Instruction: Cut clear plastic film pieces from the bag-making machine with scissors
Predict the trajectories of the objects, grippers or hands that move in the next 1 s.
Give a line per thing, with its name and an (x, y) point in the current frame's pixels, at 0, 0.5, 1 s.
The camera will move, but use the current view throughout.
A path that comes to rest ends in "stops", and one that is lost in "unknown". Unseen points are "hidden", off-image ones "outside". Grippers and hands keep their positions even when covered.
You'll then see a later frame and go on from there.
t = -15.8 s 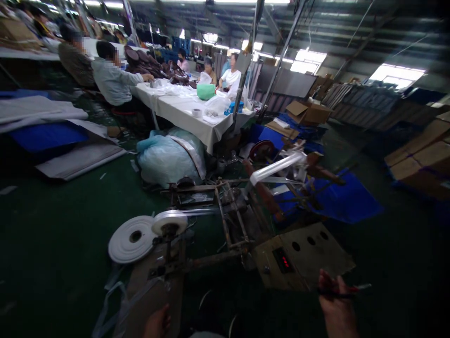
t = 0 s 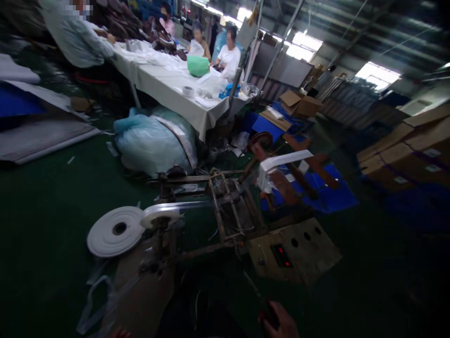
red and black scissors: hidden (212, 307) (162, 313)

